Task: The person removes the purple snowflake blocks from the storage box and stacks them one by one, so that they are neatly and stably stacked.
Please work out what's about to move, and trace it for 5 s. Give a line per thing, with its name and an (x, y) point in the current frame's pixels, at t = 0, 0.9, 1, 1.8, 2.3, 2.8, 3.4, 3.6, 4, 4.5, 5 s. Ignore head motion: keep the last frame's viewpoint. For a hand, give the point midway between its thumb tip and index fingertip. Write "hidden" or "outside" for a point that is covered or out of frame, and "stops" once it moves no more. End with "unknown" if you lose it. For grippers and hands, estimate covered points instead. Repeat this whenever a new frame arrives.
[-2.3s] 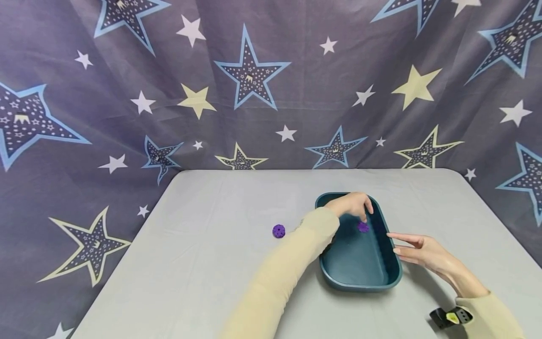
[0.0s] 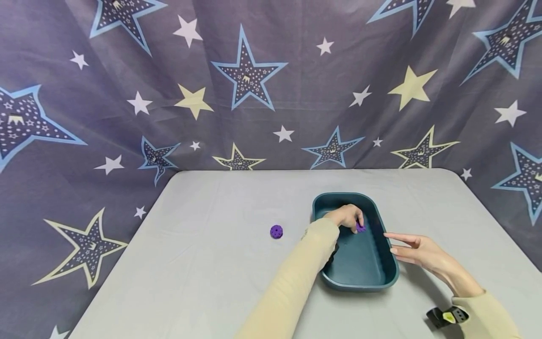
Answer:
purple snowflake block: (360, 227) (361, 227) (361, 226) (359, 222) (358, 217) (347, 217) (324, 218) (314, 219) (299, 222) (284, 224) (278, 227)
left hand: (353, 228) (354, 227) (354, 226) (352, 217) (351, 213) (340, 212) (317, 213) (306, 215) (292, 217) (277, 219) (270, 221)

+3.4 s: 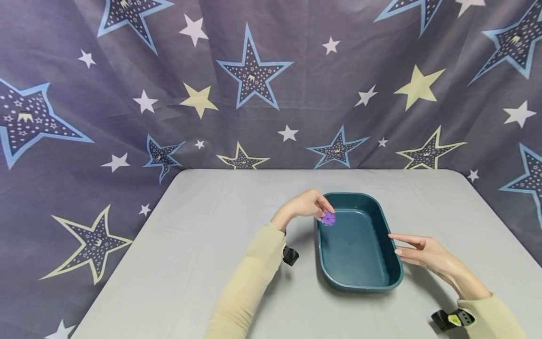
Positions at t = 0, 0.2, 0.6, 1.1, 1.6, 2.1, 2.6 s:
purple snowflake block: (329, 218) (318, 219) (303, 222) (288, 224) (281, 226) stops
left hand: (321, 213) (310, 214) (296, 217) (281, 218) (273, 221) stops

